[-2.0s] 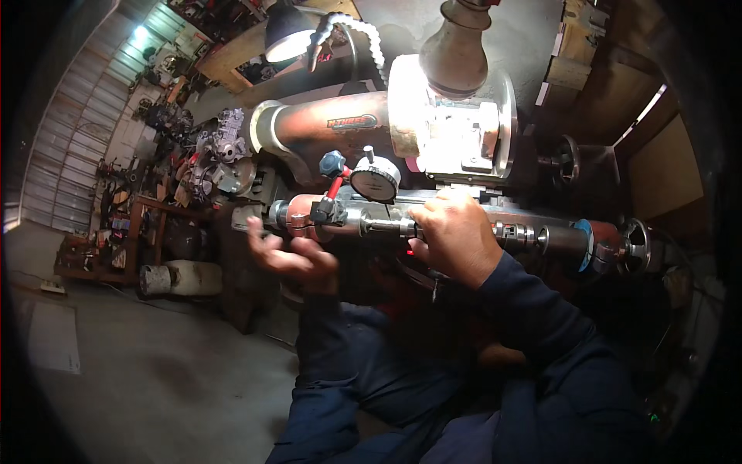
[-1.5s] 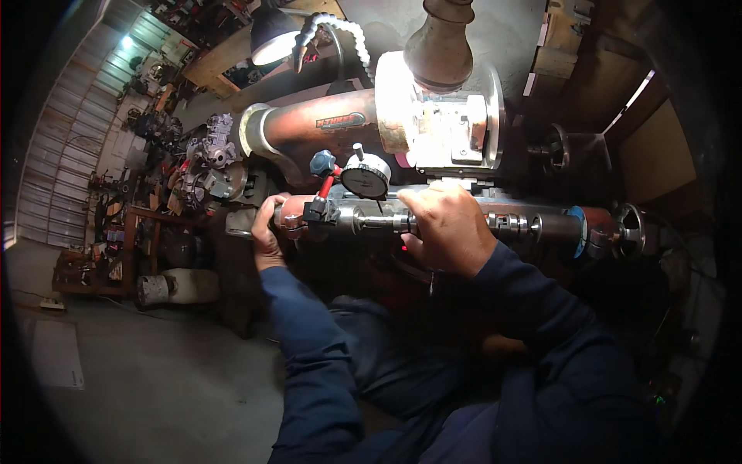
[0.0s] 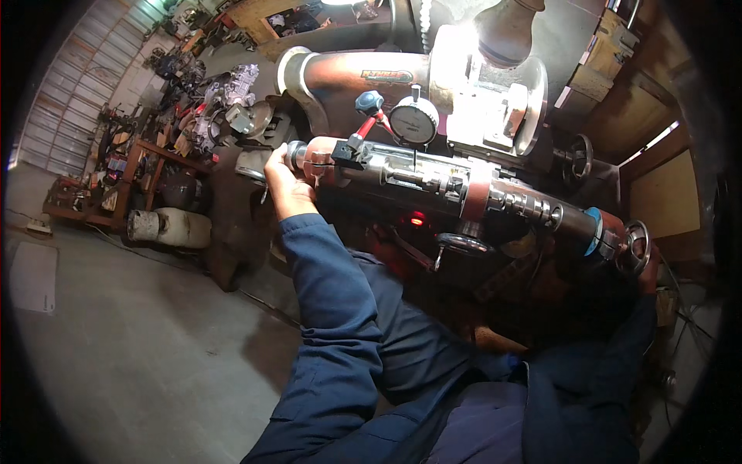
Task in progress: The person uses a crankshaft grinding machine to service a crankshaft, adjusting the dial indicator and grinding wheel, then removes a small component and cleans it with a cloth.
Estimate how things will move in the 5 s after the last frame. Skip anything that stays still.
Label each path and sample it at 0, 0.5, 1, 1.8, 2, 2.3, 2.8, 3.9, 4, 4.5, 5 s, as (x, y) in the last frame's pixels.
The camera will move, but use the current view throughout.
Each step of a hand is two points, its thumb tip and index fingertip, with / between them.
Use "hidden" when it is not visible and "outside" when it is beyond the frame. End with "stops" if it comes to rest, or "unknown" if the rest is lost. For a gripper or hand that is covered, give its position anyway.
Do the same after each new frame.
chrome spoked tailstock handwheel: (635, 248) (640, 247) (641, 247) (654, 253) (651, 251) (651, 254) (652, 253) (630, 245) stops
round knurled steel knob: (294, 155) (298, 154) (309, 151) (318, 151) (318, 152) (319, 152) (319, 154) (311, 162) hidden hidden hidden
left hand: (283, 142)/(291, 143) (284, 141)/(291, 143) (305, 130)/(314, 136) (315, 130)/(319, 142) (314, 132)/(319, 142) (317, 133)/(322, 143) (315, 134)/(321, 147) (294, 144)/(308, 143) (287, 149)/(302, 138) (269, 154)/(286, 139) (275, 143)/(288, 135)
right hand: (634, 245)/(632, 239) (646, 274)/(644, 270) (636, 249)/(635, 242) (656, 234)/(649, 233) (659, 250)/(653, 252) (655, 234)/(649, 237) (657, 252)/(653, 252) (331, 218)/(332, 209) (275, 170)/(284, 163) (275, 163)/(285, 157) (288, 166)/(291, 152)

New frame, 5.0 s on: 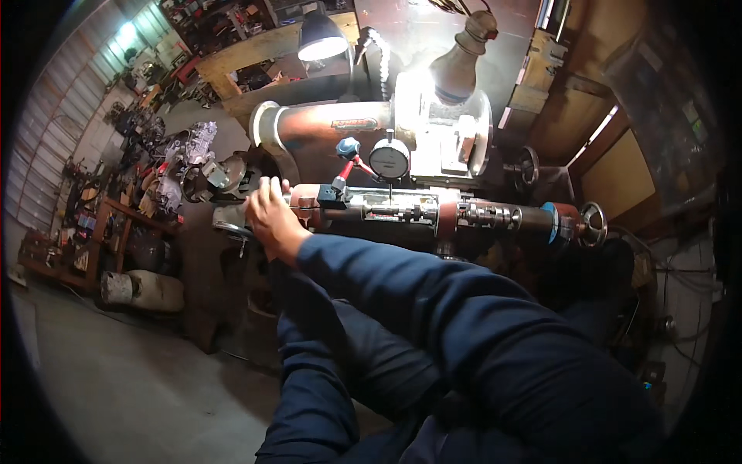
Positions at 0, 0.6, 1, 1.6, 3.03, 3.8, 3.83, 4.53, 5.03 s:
small cylindrical steel component: (384, 212) (400, 206) stops
chrome spoked tailstock handwheel: (591, 225) (591, 225) (591, 225) (591, 225) (591, 225) (608, 233) stops
lobed steel crankshaft: (488, 216) (512, 214) (512, 216) (512, 216) (509, 218) (502, 214) stops
left hand: (260, 185)/(271, 177) (376, 215)/(366, 195) (375, 211)/(367, 196) (375, 209)/(366, 197) (281, 187)/(287, 180) (283, 178)/(286, 180) (284, 178)/(287, 181) (264, 175)/(274, 177) (283, 154)/(296, 186)
right hand: (275, 207)/(278, 193) (436, 222)/(432, 195) (438, 223)/(432, 198) (439, 223)/(431, 196) (437, 226)/(429, 193) (615, 246)/(614, 242) (614, 246)/(612, 243) (621, 212)/(616, 216) (621, 237)/(616, 239)

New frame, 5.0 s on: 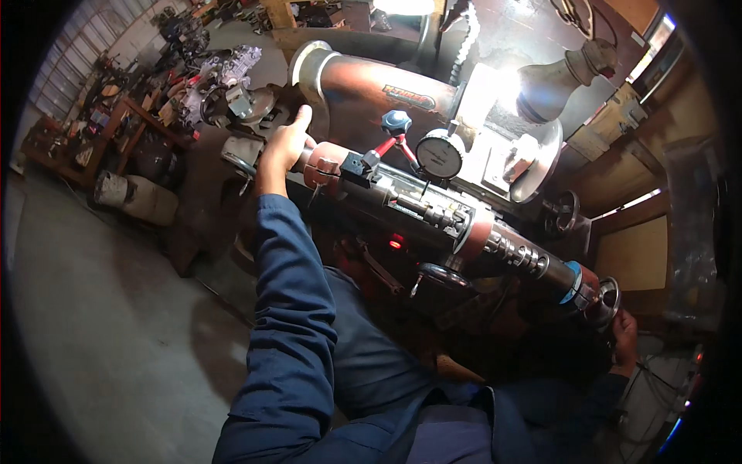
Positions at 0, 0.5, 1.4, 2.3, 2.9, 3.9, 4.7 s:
lobed steel crankshaft: (515, 252) (515, 252) (515, 252) (539, 262) (521, 253) stops
left hand: (305, 108)/(309, 146) (316, 131)/(315, 149) (293, 141)/(303, 144) (396, 192)/(389, 183) (307, 135)/(316, 151) (270, 128)/(272, 129) (270, 125)/(272, 126)
right hand: (614, 312)/(608, 312) (620, 301)/(615, 297) (504, 243)/(518, 212) (439, 229)/(446, 204) (506, 234)/(526, 190) (607, 301)/(605, 297) (614, 291)/(608, 293)

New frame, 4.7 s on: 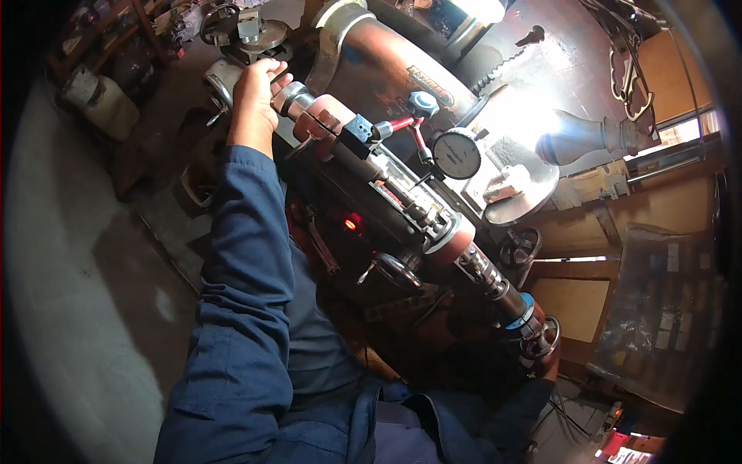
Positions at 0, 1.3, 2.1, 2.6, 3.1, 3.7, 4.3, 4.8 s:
small cylindrical steel component: (401, 194) (401, 194) (401, 194) (401, 194) (405, 195) (393, 191) (385, 188) (390, 220)
round knurled steel knob: (290, 100) (298, 101) (305, 104) (291, 107) (304, 104) (291, 99) (273, 95) hidden
left hand: (275, 59)/(274, 61) (264, 59)/(265, 61) (314, 73)/(317, 94) (293, 85)/(302, 92) (281, 83)/(298, 85) (263, 69)/(263, 79) (269, 63)/(277, 63) (220, 65)/(220, 67)
right hand: (547, 331)/(540, 331) (551, 353)/(546, 356) (565, 321)/(561, 318) (452, 245)/(458, 241) (420, 225)/(437, 198) (410, 223)/(423, 201) (415, 217)/(416, 211) (398, 208)/(404, 210)

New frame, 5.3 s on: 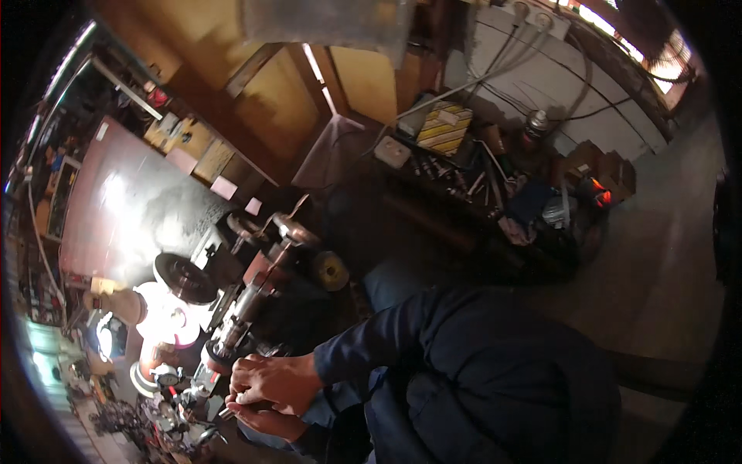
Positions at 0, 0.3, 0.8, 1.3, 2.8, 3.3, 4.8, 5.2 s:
small cylindrical steel component: (228, 409) (271, 364) (295, 340) (335, 315) (307, 303) (300, 338) (352, 359) (351, 362)
white cleaning cloth: (516, 231) (516, 231) (516, 231) (516, 231) (415, 148) (287, 338) (313, 370) (336, 377)
left hand: (242, 401)/(236, 388) (274, 347)/(268, 343) (343, 340)/(344, 342) (308, 300)/(337, 303) (303, 308)/(320, 294) (302, 340)/(310, 327) (369, 364)/(353, 350) (362, 363)/(351, 355)
right hand: (260, 410)/(243, 404) (285, 362)/(270, 357) (347, 346)/(339, 333) (521, 180)/(526, 180) (494, 52)/(494, 40) (330, 319)/(328, 312) (365, 354)/(360, 348) (367, 357)/(373, 349)

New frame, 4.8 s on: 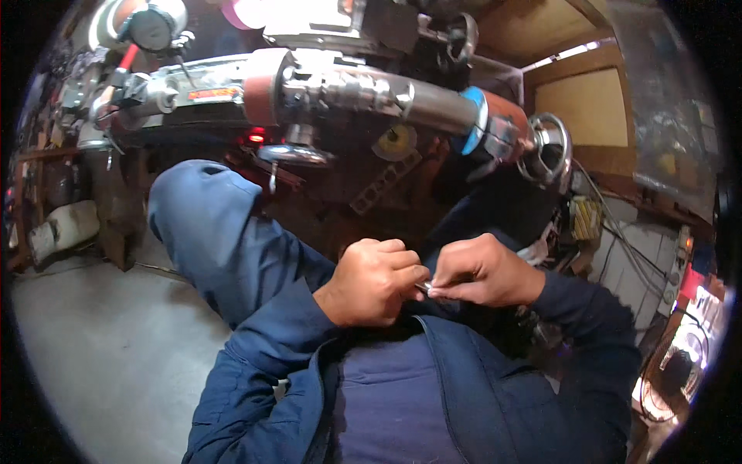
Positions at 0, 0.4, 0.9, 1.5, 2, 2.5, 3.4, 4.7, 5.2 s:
small cylindrical steel component: (422, 287) (424, 291) (421, 273) (408, 236) (420, 243) (428, 255) (425, 261) (413, 245) (421, 253)
white cleaning cloth: (432, 289) (435, 314) (431, 302) (491, 277) (490, 267) (463, 246) (460, 267) (510, 273) (510, 273)
left hand: (412, 298)/(424, 274) (413, 293)/(420, 278) (405, 280)/(415, 268) (424, 249)/(431, 230) (433, 257)/(439, 241) (438, 271)/(438, 244) (422, 253)/(424, 261) (398, 239)/(425, 254) (406, 244)/(435, 245)
right hand: (440, 297)/(444, 288) (426, 295)/(431, 290) (419, 286)/(421, 277) (513, 256)/(514, 254) (520, 251)/(508, 232) (454, 258)/(461, 244) (446, 291)/(455, 277) (490, 263)/(498, 260) (491, 261)/(499, 257)

